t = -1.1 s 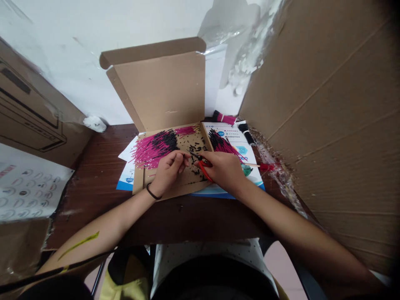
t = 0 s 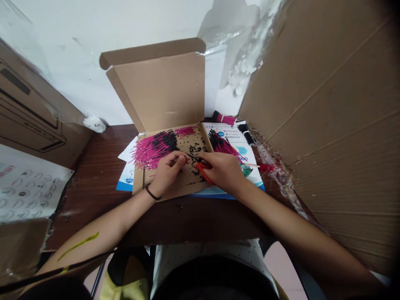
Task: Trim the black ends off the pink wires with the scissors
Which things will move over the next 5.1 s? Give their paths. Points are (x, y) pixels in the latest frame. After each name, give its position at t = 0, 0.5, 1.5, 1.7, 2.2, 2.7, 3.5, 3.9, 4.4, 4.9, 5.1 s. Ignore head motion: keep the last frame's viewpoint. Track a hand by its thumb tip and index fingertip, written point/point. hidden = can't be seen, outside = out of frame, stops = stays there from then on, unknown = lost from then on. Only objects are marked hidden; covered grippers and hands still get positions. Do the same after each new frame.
red-handled scissors: (202, 170) (201, 171) (201, 171) (202, 170) (202, 169) (203, 168) (206, 166) (205, 165) (208, 163) (203, 169) (202, 169)
pink wires with black ends: (189, 157) (189, 159) (189, 160) (190, 160) (189, 157) (190, 158) (189, 159) (190, 161) (192, 164) (189, 159) (189, 158)
left hand: (185, 156)/(188, 159) (189, 158)/(188, 160) (189, 159)/(187, 159) (190, 159)/(187, 161) (186, 157)/(188, 156) (189, 158)/(187, 159) (190, 159)/(188, 159) (191, 161)/(188, 160) (194, 165)/(192, 164) (189, 159)/(188, 160) (189, 159)/(187, 159)
right hand: (195, 164)/(197, 158) (194, 166)/(196, 161) (193, 167)/(195, 161) (196, 166)/(197, 161) (195, 164)/(197, 157) (193, 165)/(197, 157) (195, 161)/(197, 154) (196, 159)/(197, 151) (201, 157)/(199, 149) (193, 165)/(195, 157) (193, 167)/(194, 158)

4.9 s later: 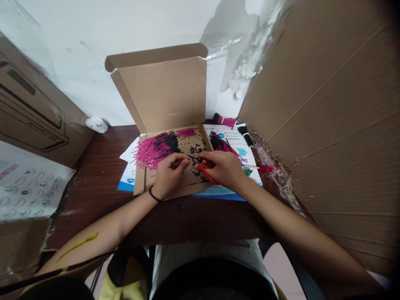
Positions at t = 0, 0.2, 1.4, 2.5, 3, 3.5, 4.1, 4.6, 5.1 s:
red-handled scissors: (204, 170) (203, 170) (203, 169) (201, 172) (219, 151) (216, 152) (213, 157) (203, 170) (203, 172)
pink wires with black ends: (191, 159) (190, 159) (190, 160) (193, 163) (217, 137) (216, 142) hidden hidden hidden
pink wires with black ends: hidden hidden hidden hidden hidden (175, 167) (186, 159) (187, 159) (189, 163)
left hand: (191, 159)/(189, 161) (190, 159)/(188, 160) (189, 159)/(190, 162) (195, 163)/(192, 165) (176, 158)/(175, 162) (171, 171)/(173, 173) (188, 159)/(188, 160) stops
right hand: (194, 166)/(196, 157) (194, 167)/(195, 159) (196, 165)/(196, 157) (194, 168)/(189, 159) (216, 146)/(211, 139) (214, 148)/(214, 144) (208, 150)/(206, 143) (194, 167)/(195, 158) (191, 169)/(195, 160)

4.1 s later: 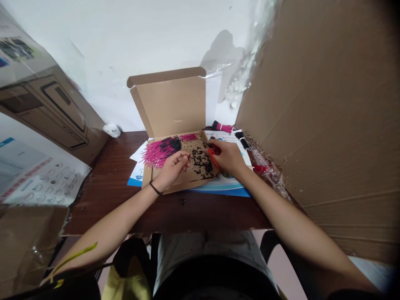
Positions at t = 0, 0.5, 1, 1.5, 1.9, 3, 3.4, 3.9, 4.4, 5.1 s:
red-handled scissors: (212, 156) (203, 168) stops
right hand: (207, 150)/(206, 144) (195, 164)/(196, 157) (193, 166)/(196, 159) (193, 167)/(196, 161) (192, 168)/(195, 161) (194, 166)/(197, 161) (196, 165)/(201, 161) (194, 166)/(197, 161) (198, 164)/(200, 159) (194, 166)/(198, 159)

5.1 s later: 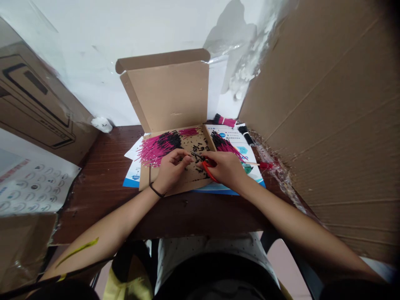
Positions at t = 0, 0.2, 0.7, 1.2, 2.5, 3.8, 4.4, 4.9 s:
red-handled scissors: (206, 167) (205, 168) (204, 169) (205, 170) (206, 166) (207, 166) (211, 164) (220, 151)
pink wires with black ends: (192, 157) (192, 158) (193, 159) (193, 160) (194, 158) (191, 163) (203, 150) (217, 139)
left hand: (192, 156)/(190, 157) (192, 157)/(190, 157) (193, 158)/(190, 157) (193, 159)/(189, 157) (194, 159)/(191, 158) (191, 154)/(190, 155) (170, 140)/(174, 150) (176, 158)/(177, 162)
right hand: (197, 164)/(200, 156) (197, 165)/(199, 158) (196, 167)/(198, 159) (196, 167)/(198, 159) (198, 162)/(203, 157) (198, 160)/(201, 154) (204, 159)/(200, 150) (220, 146)/(219, 143)

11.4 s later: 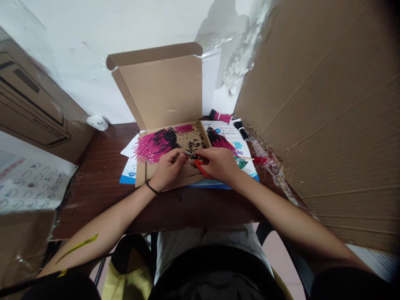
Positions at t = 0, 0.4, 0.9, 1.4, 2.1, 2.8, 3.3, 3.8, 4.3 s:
left hand: (187, 153)/(188, 159) (188, 154)/(188, 160) (181, 150)/(183, 151) (181, 150)/(185, 155) (187, 153)/(188, 155) (187, 153)/(188, 152) (185, 150)/(184, 152) (186, 153)/(188, 152) (190, 159)/(190, 158)
right hand: (191, 161)/(193, 157) (192, 161)/(196, 155) (194, 154)/(197, 150) (192, 157)/(192, 153) (191, 160)/(193, 154) (192, 157)/(196, 154) (188, 164)/(185, 152) stops

